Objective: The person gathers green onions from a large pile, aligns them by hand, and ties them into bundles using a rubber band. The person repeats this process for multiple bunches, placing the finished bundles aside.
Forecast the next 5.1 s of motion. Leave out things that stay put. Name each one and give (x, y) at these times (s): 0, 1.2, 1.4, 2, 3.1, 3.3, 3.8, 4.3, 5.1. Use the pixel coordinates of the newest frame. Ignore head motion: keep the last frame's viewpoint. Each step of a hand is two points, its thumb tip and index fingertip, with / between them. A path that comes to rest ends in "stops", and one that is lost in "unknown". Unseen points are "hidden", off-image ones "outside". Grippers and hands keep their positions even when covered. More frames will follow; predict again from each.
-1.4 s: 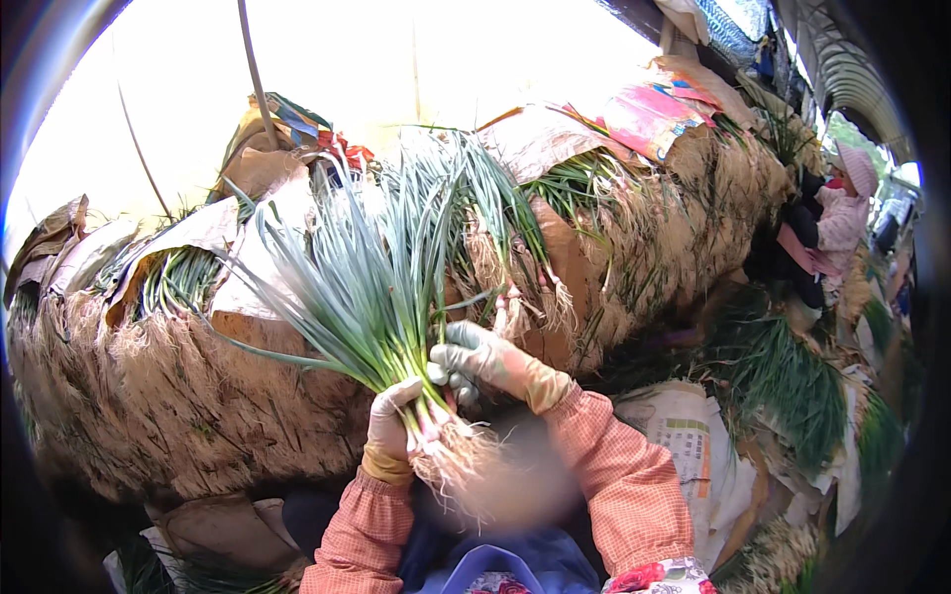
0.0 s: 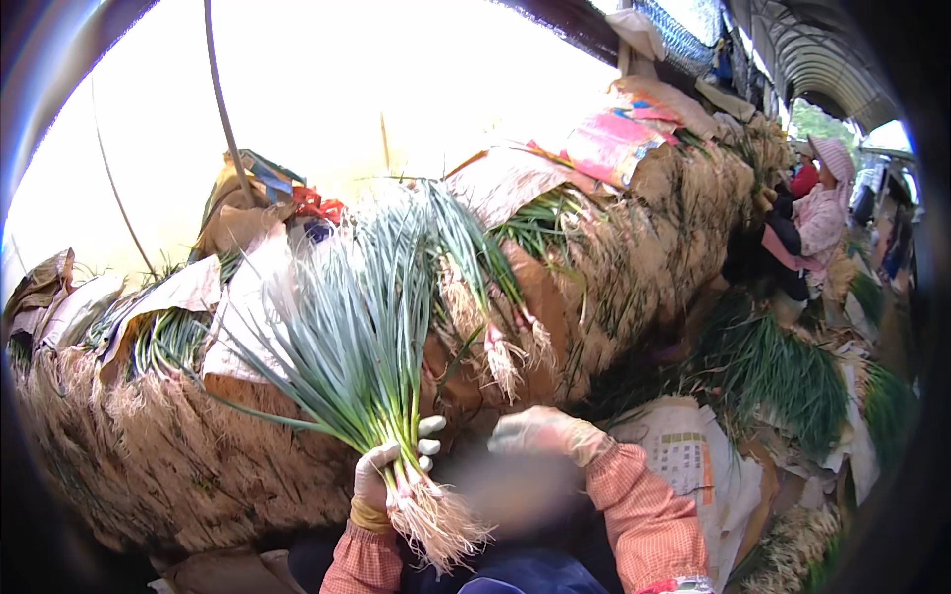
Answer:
bunch of green onions: (374, 401) (385, 380) (385, 386) (381, 392) (360, 367) (363, 376) (376, 377) (341, 335) (326, 363)
green onion: (475, 282) (470, 290) (468, 318) (433, 354) hidden hidden hidden hidden hidden
green onion: hidden hidden hidden (505, 279) (505, 279) (500, 284) (422, 351) hidden hidden
green onion: hidden hidden hidden hidden hidden hidden hidden (478, 291) (419, 360)
left hand: (390, 444)/(431, 419) (402, 415)/(432, 393) (408, 421)/(447, 402) (401, 431)/(429, 421) (377, 404)/(407, 387) (385, 414)/(408, 401) (400, 407)/(431, 391) (372, 350)/(397, 344) (335, 394)/(357, 381)
right hand: (500, 448)/(496, 442) (517, 333)/(494, 351) (474, 391)/(476, 395) (463, 377)/(465, 379) (515, 313)/(513, 320) (525, 325)/(531, 334) (449, 416)/(455, 406) (471, 340)/(470, 346) (408, 415)/(423, 399)

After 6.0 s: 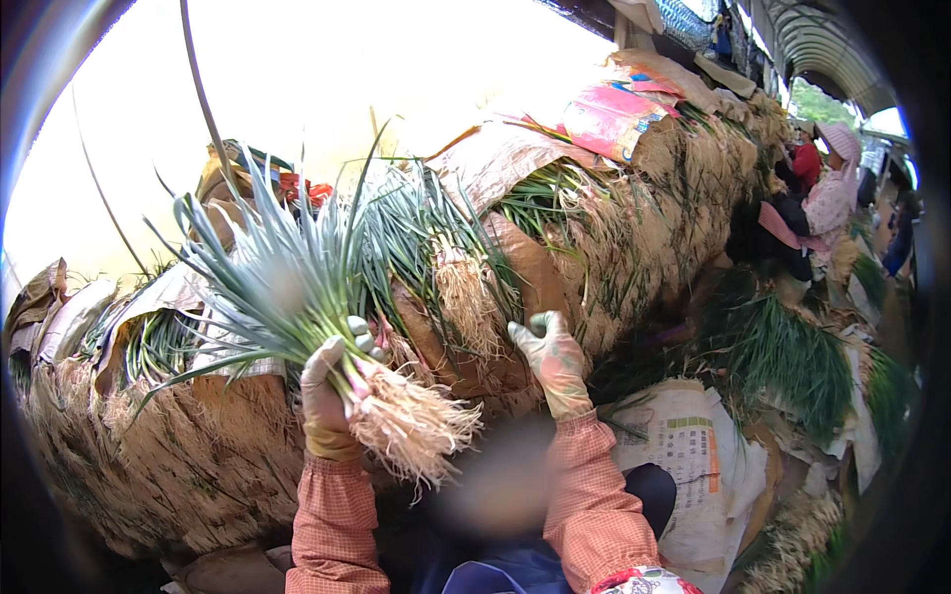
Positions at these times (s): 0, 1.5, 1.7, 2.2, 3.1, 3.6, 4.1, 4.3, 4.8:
bunch of green onions: (315, 312) (317, 324) (342, 342) (351, 372) (360, 364) (369, 378) (361, 388) (366, 383) (374, 377)
green onion: hidden (437, 259) (409, 317) (399, 338) hidden hidden hidden hidden hidden
green onion: hidden hidden hidden hidden hidden hidden hidden (443, 290) (421, 321)
left hand: (334, 340)/(355, 320) (334, 351)/(360, 330) (377, 369)/(407, 352) (392, 398)/(414, 385) (375, 391)/(410, 376) (380, 406)/(418, 389) (375, 423)/(416, 398) (378, 419)/(426, 387) (396, 404)/(429, 396)
right hand: (507, 329)/(522, 319) (464, 315)/(469, 300) (448, 377)/(445, 367) (419, 342)/(415, 336) (437, 372)/(442, 367) (429, 344)/(415, 356) (498, 263)/(487, 265) (457, 331)/(461, 326) (431, 347)/(428, 347)

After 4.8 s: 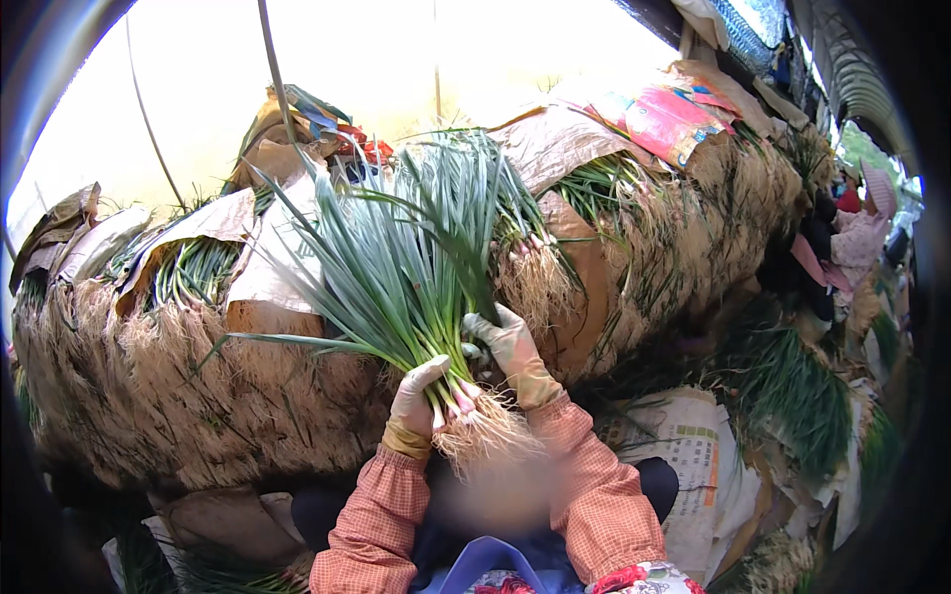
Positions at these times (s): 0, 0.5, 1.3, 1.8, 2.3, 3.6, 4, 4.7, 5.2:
bunch of green onions: (416, 330) (419, 335) (418, 329) (408, 305) (414, 321) (402, 318) (412, 316) (414, 321) (411, 329)
green onion: (470, 282) (475, 273) (480, 261) hidden hidden hidden hidden hidden hidden
green onion: hidden hidden hidden (516, 246) (472, 284) hidden hidden hidden hidden
green onion: hidden hidden hidden hidden hidden hidden (492, 279) (466, 302) (458, 296)
left hand: (435, 359)/(468, 357) (430, 366)/(464, 353) (424, 356)/(468, 336) (401, 330)/(454, 318) (421, 354)/(449, 343) (394, 348)/(447, 329) (408, 348)/(449, 336) (416, 352)/(457, 340) (411, 359)/(451, 346)
right hand: (476, 309)/(471, 309) (488, 298)/(477, 325) (519, 381)/(522, 361) (515, 310)/(514, 315) (464, 306)/(468, 305) (547, 286)/(556, 293) (489, 350)/(494, 341) (485, 298)/(483, 297) (464, 318)/(481, 303)

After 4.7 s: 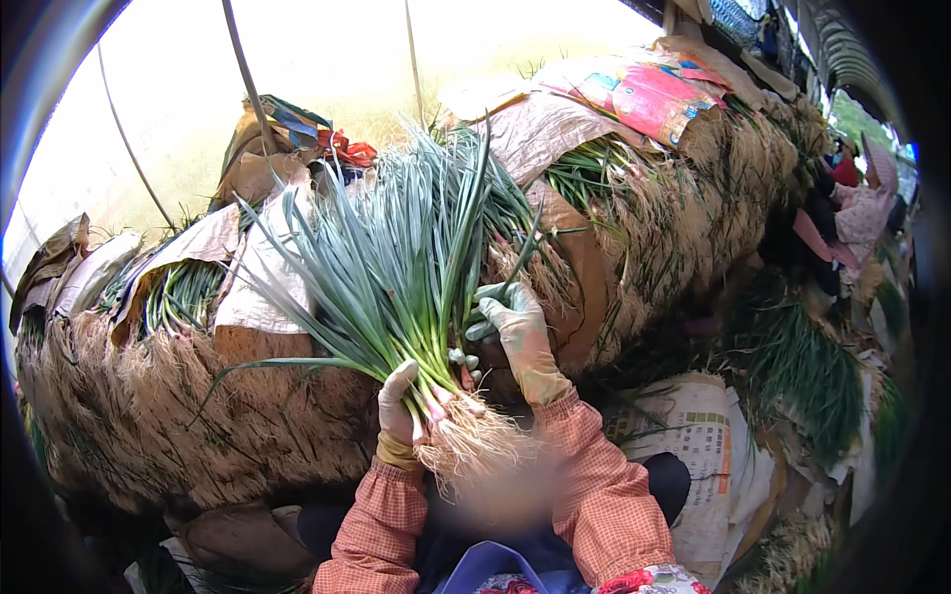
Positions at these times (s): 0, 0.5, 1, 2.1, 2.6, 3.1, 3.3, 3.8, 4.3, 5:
bunch of green onions: (404, 330) (402, 337) (404, 339) (396, 347) (400, 352) (397, 352) (355, 317) (383, 328) stops
green onion: hidden hidden hidden hidden hidden hidden (487, 200) (481, 258) (439, 299) hidden
left hand: (407, 362)/(450, 345) (404, 368)/(445, 351) (406, 373)/(450, 358) (389, 387)/(434, 375) (393, 387)/(434, 376) (393, 387)/(441, 355) (345, 356)/(401, 315) (374, 351)/(438, 327) (391, 361)/(439, 337) (395, 364)/(440, 346)
right hand: (477, 299)/(476, 297) (458, 321)/(475, 303) (461, 327)/(465, 327) (541, 262)/(514, 254) (452, 378)/(445, 368) (517, 332)/(514, 321) (515, 246)/(512, 242) (490, 345)/(484, 346) (467, 309)/(454, 313) (498, 260)/(469, 257)

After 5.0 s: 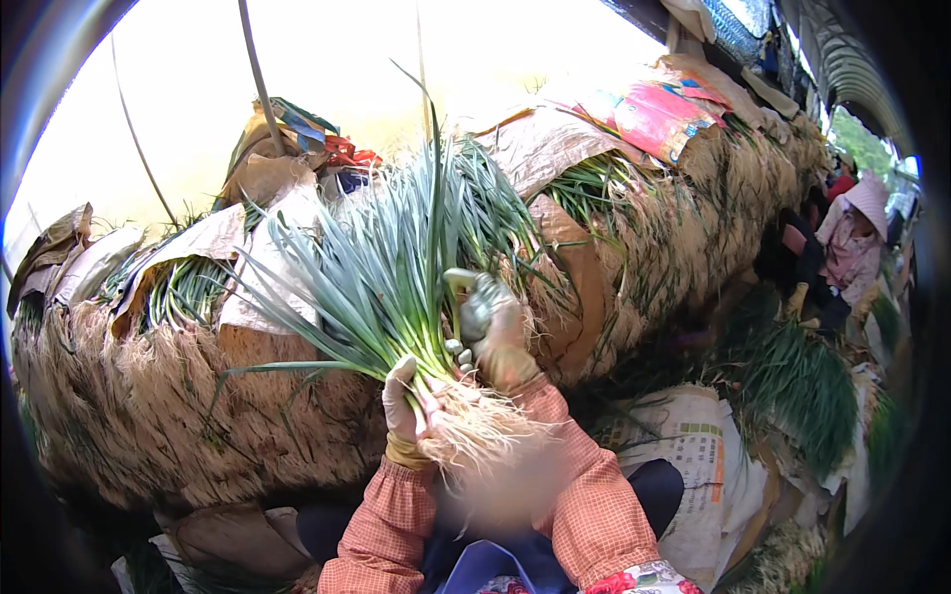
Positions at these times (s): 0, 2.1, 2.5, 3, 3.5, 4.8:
bunch of green onions: (398, 330) (415, 342) (385, 333) (402, 340) (394, 347) (418, 353)
left hand: (405, 366)/(449, 350) (407, 383)/(461, 358) (384, 376)/(440, 347) (387, 373)/(451, 349) (378, 380)/(437, 359) (435, 385)/(471, 366)
right hand: (508, 269)/(480, 265) (568, 222)/(555, 225) (534, 270)/(531, 263) (588, 324)/(578, 319) (543, 372)/(547, 355) (545, 307)/(524, 325)

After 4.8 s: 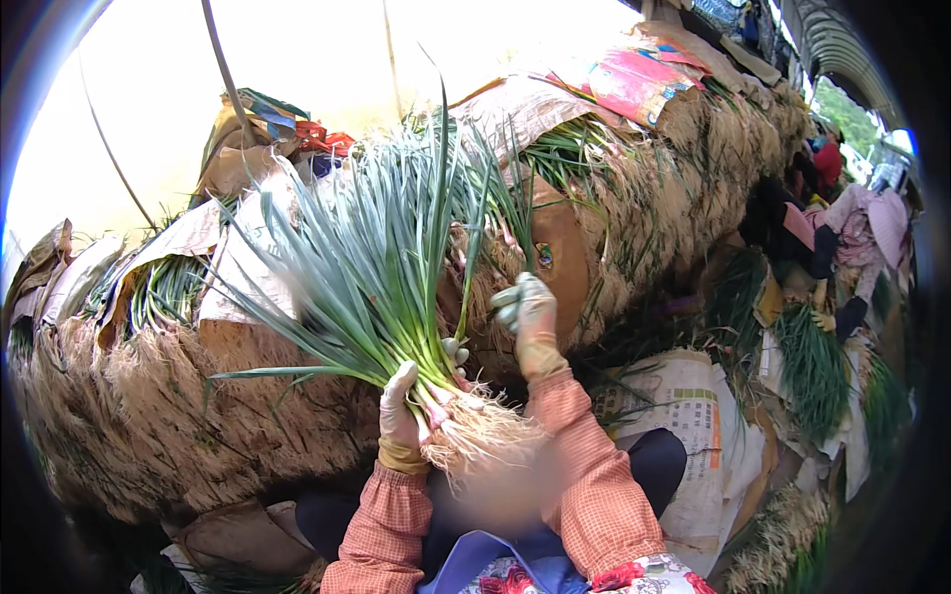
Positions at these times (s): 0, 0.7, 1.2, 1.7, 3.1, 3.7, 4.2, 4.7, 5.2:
bunch of green onions: (389, 334) (387, 340) (324, 308) (339, 280) (377, 313) (358, 318) (359, 324) (334, 327) (383, 335)
green onion: (526, 230) (527, 249) (570, 194) hidden hidden hidden hidden hidden hidden
green onion: hidden hidden hidden hidden (499, 200) (533, 223) (572, 280) hidden hidden
green onion: hidden hidden hidden hidden hidden (499, 218) (499, 218) (519, 181) (445, 312)
left hand: (409, 365)/(445, 343) (375, 375)/(424, 348) (311, 387)/(373, 318) (335, 331)/(396, 266) (365, 347)/(422, 310) (342, 353)/(391, 317) (336, 355)/(399, 322) (309, 366)/(384, 323) (360, 366)/(443, 346)
right hand: (516, 277)/(497, 297) (524, 294)/(529, 301) (548, 275)/(531, 267) (495, 245)/(512, 248) (472, 247)/(508, 231) (562, 268)/(553, 263) (557, 341)/(565, 341) (577, 204)/(557, 206) (459, 374)/(463, 361)

